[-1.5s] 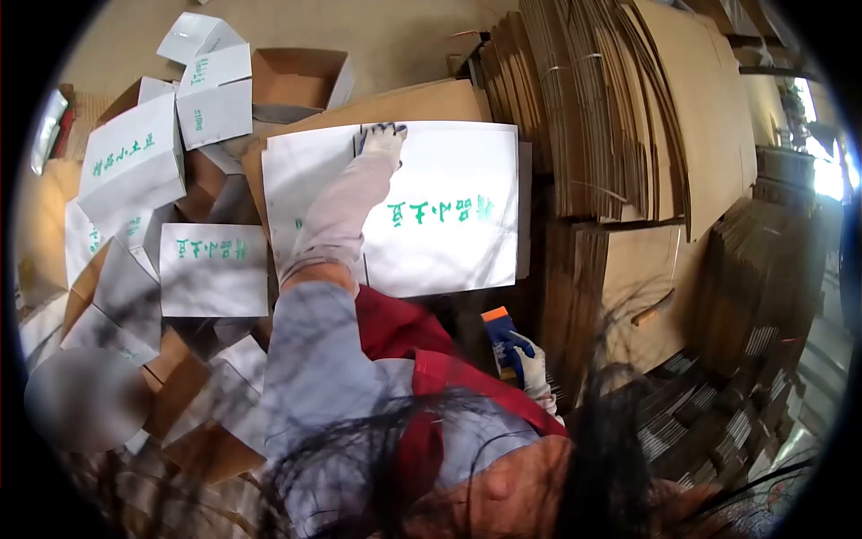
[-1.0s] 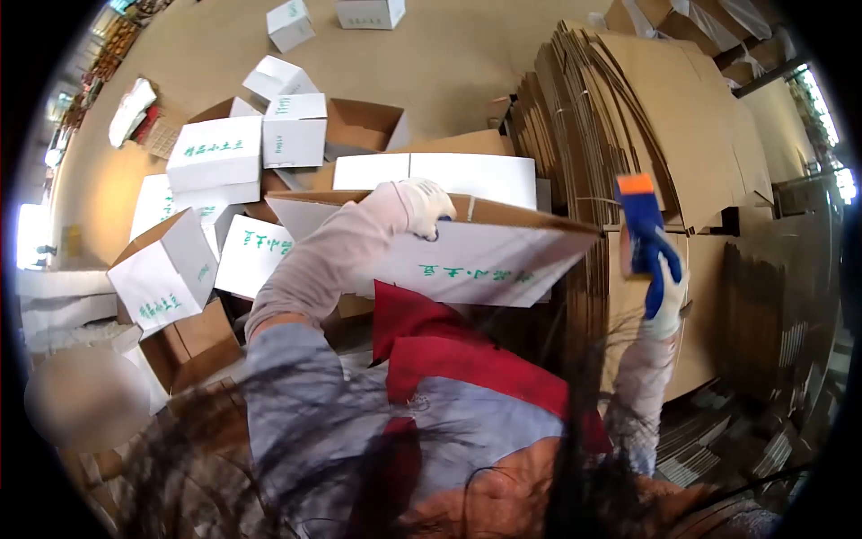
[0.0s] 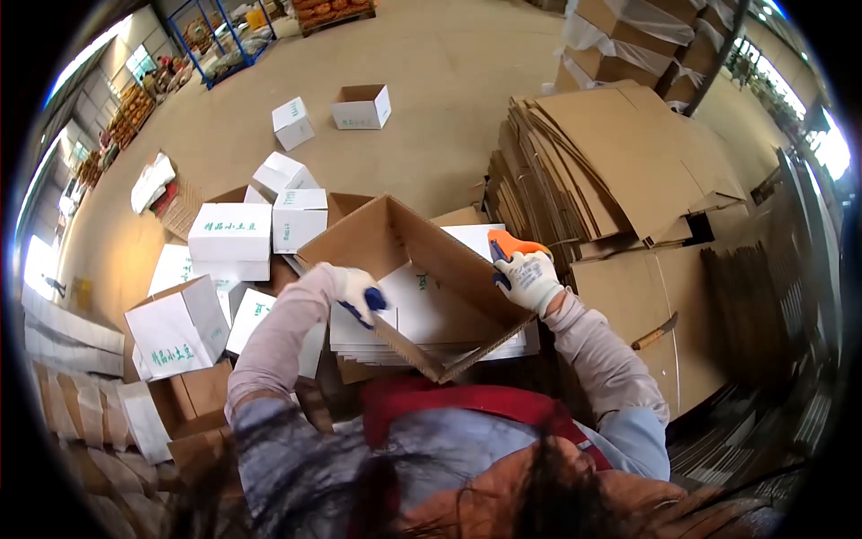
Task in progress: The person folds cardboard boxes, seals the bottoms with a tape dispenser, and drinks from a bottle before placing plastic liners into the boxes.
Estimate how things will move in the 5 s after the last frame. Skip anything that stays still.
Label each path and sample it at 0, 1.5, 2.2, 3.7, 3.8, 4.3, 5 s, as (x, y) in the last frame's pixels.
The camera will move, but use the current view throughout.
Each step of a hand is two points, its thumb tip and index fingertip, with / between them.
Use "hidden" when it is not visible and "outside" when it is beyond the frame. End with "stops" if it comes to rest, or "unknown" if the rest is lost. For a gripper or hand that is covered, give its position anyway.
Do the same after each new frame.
blue and orange tape dispenser: (516, 249) (469, 275) (424, 286) (501, 385) (474, 380) (308, 333) (499, 377)
white cardboard box with green lettering: (415, 286) (414, 291) (403, 282) (429, 295) (428, 296) (140, 277) (141, 424)
left hand: (373, 326)/(385, 305) (402, 217)/(391, 214) (400, 261)/(396, 276) (404, 219)/(390, 224) (402, 221)/(390, 225) (100, 305)/(83, 310) (421, 260)/(422, 237)
right hand: (500, 279)/(503, 267) (470, 315)/(460, 301) (443, 316)/(437, 308) (497, 384)/(494, 373) (492, 372)/(494, 366) (350, 325)/(337, 321) (508, 380)/(505, 375)

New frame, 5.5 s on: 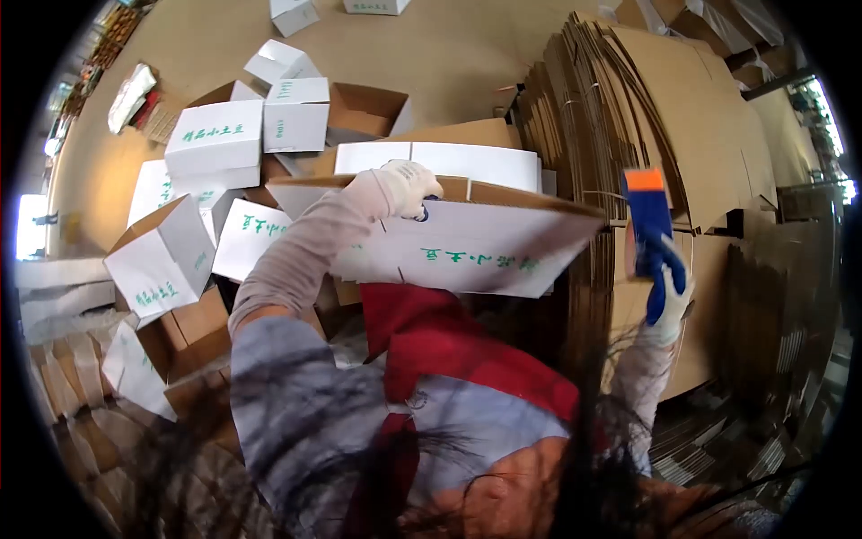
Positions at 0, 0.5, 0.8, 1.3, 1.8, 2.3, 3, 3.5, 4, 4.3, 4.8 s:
blue and orange tape dispenser: (648, 216) (449, 179) (564, 167) (568, 208) (566, 206) (563, 213) (488, 229) (462, 241) (453, 224) (447, 215) (546, 365)
white cardboard box with green lettering: (442, 240) (419, 218) (441, 226) (448, 227) (448, 230) (440, 240) (445, 233) (444, 233) (443, 226) (446, 225) (451, 229)
left hand: (417, 219)/(422, 202) (450, 273)/(449, 265) (383, 267)/(383, 244) (519, 349)/(513, 324) (473, 284)/(463, 263) (416, 219)/(415, 200) (434, 140)/(418, 131) (443, 206)/(437, 212) (420, 176)/(415, 169) (390, 160)/(385, 157) unknown
right hand: (651, 260)/(648, 237) (437, 210)/(448, 194) (549, 203)/(555, 188) (545, 241)/(553, 231) (544, 240)/(552, 230) (529, 250)/(538, 237) (506, 287)/(498, 267) (483, 285)/(475, 272) (480, 266)/(470, 251) (469, 247)/(458, 229) (555, 391)/(549, 379)

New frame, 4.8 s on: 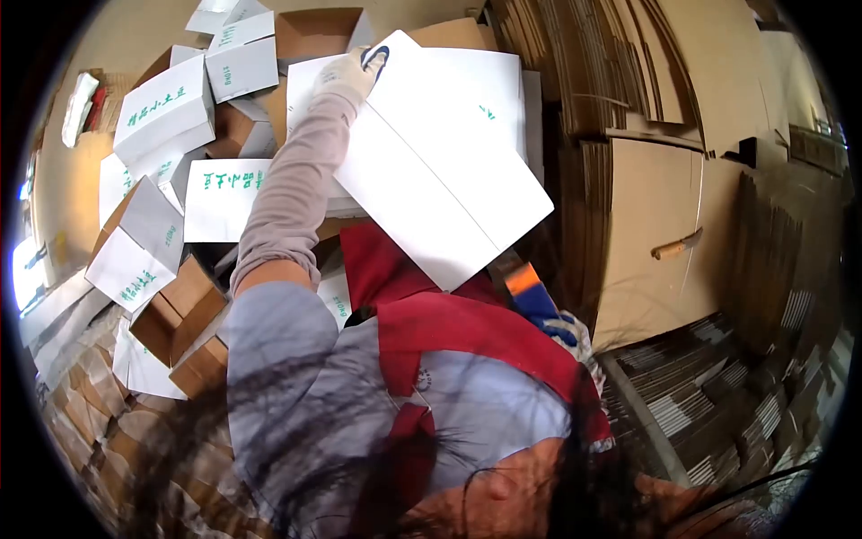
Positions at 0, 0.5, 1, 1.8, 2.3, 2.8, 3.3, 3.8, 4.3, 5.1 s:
blue and orange tape dispenser: (533, 299) (407, 288) (217, 264) (496, 260) (646, 134) (429, 54) (566, 127) (553, 118) (545, 126) (394, 148)
white cardboard box with green lettering: (478, 97) (478, 97) (478, 97) (400, 133) (384, 188) (389, 144) (405, 178) (402, 151) (374, 154) (396, 143)
right hand: (544, 329)/(538, 315) (495, 234)/(496, 225) (251, 259)/(229, 258) (511, 261)/(509, 248) (656, 184)/(651, 157) (383, 96)/(401, 79) (536, 169)/(542, 151) (526, 161)/(534, 146) (504, 174)/(515, 152) (428, 204)/(411, 186)

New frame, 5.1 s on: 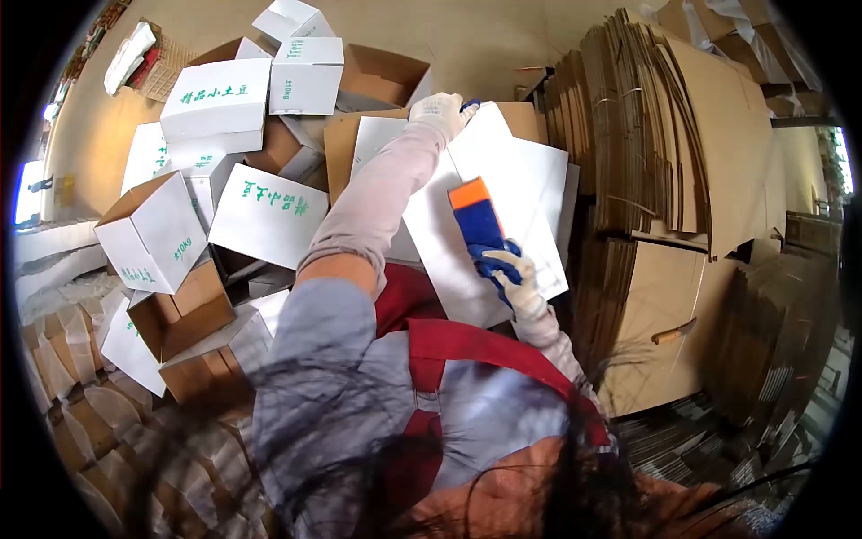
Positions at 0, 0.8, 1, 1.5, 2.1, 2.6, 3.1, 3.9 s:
blue and orange tape dispenser: (480, 226) (486, 231) (481, 209) (478, 200) (528, 351) (343, 215) (523, 285) (567, 334)
white cardboard box with green lettering: (471, 218) (471, 213) (472, 214) (473, 218) (482, 231) (196, 156) (145, 195) (80, 269)
white cardboard box with green lettering: (541, 175) (541, 175) (541, 175) (541, 175) (541, 175) (541, 175) (458, 197) (460, 206)
left hand: (475, 109)/(456, 107) (461, 190)/(468, 198) (450, 147)/(452, 142) (456, 114)/(441, 100) (484, 133)/(459, 122) (107, 184)/(90, 189) (441, 141)/(436, 107) (456, 185)/(460, 170)
right hand: (499, 281)/(489, 264) (506, 284)/(497, 270) (500, 261)/(493, 243) (492, 238)/(485, 217) (519, 353)/(520, 341) (373, 245)/(362, 233) (527, 295)/(523, 288) (568, 341)/(567, 330)

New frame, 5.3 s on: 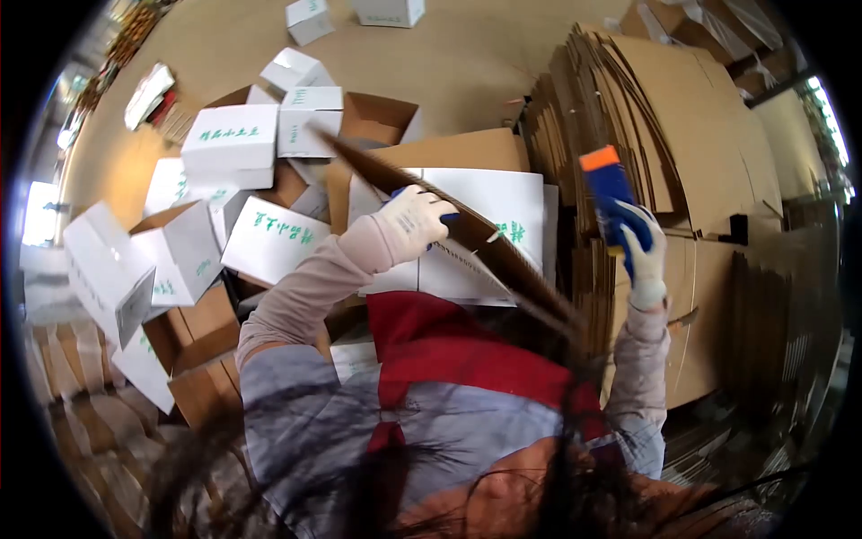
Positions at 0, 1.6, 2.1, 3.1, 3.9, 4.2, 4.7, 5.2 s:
blue and orange tape dispenser: (610, 194) (567, 202) (531, 222) (457, 236) (442, 198) (442, 196) (536, 360) (439, 310)
white cardboard box with green lettering: (451, 236) (467, 216) (474, 205) (444, 221) (439, 212) (446, 218) (475, 231) (452, 228)
left hand: (425, 243)/(432, 235) (469, 183)/(477, 151) (385, 161)/(372, 138) (443, 205)/(438, 211) (402, 138)/(401, 137) (389, 160)/(389, 155) (449, 145)/(434, 144) (446, 145)/(433, 146)
right hand: (617, 225)/(612, 206) (537, 232)/(544, 227) (508, 255)/(504, 243) (477, 275)/(471, 264) (461, 228)/(452, 211) (459, 223)/(448, 205) (549, 393)/(544, 383) (509, 317)/(513, 314)

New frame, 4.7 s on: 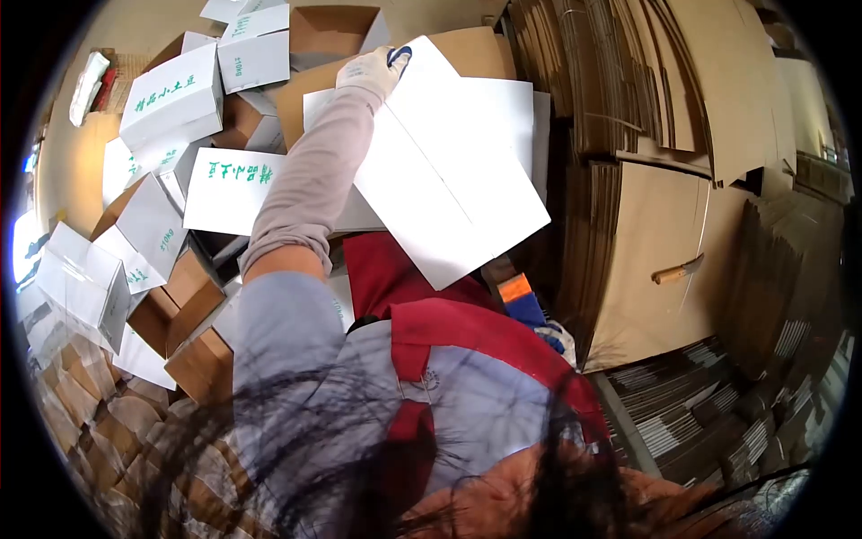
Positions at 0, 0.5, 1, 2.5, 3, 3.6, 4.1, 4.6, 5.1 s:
blue and orange tape dispenser: (524, 305) (402, 275) (181, 215) (430, 93) (562, 147) (561, 143) (528, 149) (494, 154) (414, 163)
white cardboard box with green lettering: (444, 164) (423, 160) (53, 169) hidden hidden hidden hidden hidden hidden
white cardboard box with green lettering: (496, 121) (496, 121) (496, 121) (400, 146) (422, 173) (422, 152) (390, 158) (404, 153) (393, 150)
right hand: (537, 342)/(532, 331) (494, 250)/(499, 245) (221, 224)/(193, 216) (403, 138)/(422, 116) (531, 183)/(545, 171) (531, 178)/(543, 164) (479, 198)/(491, 172) (487, 205)/(480, 185) (436, 217)/(422, 201)

